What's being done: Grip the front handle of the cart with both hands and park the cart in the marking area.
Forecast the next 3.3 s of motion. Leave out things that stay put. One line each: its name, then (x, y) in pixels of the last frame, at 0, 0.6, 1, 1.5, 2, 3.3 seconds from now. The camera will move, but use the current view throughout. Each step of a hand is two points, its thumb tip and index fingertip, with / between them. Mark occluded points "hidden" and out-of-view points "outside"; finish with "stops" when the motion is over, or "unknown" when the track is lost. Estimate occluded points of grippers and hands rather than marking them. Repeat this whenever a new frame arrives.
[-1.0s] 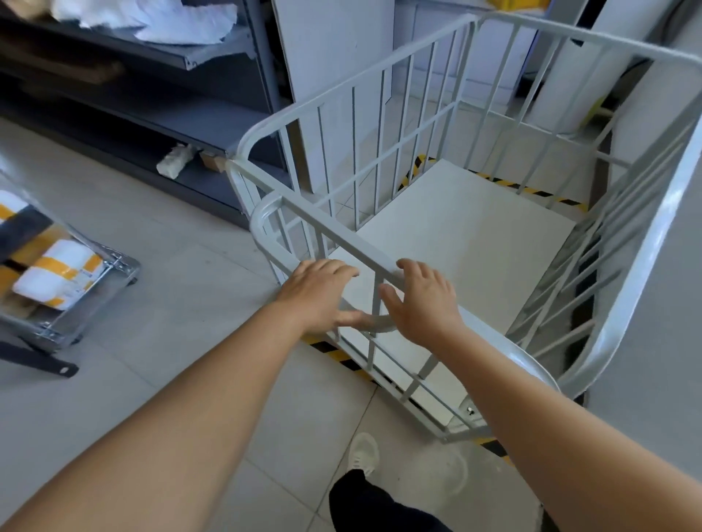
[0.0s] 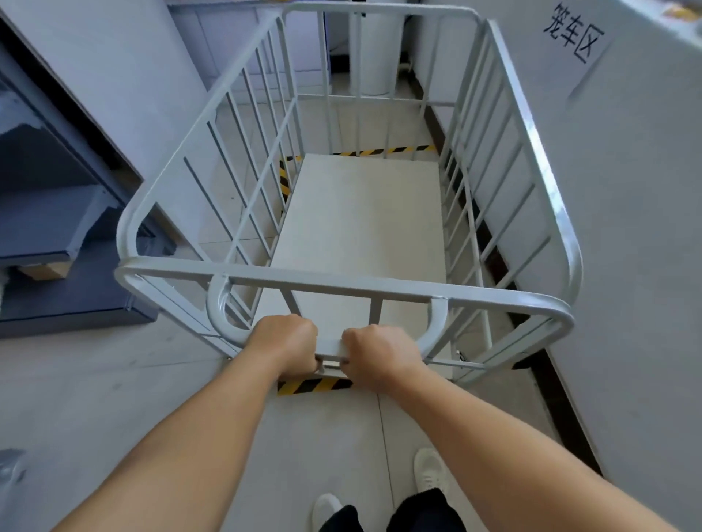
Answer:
white metal cage cart: (360, 225) (393, 223) (429, 212) (466, 192) (479, 183) (457, 189)
left hand: (314, 353)/(305, 349) (359, 345)/(350, 342) (416, 335)/(404, 332) (476, 310)/(461, 305) (496, 294)/(484, 291) (471, 297)/(450, 282)
right hand: (350, 350)/(356, 351) (395, 344)/(401, 343) (450, 331)/(455, 331) (508, 306)/(511, 304) (527, 290)/(536, 286) (517, 283)/(520, 281)

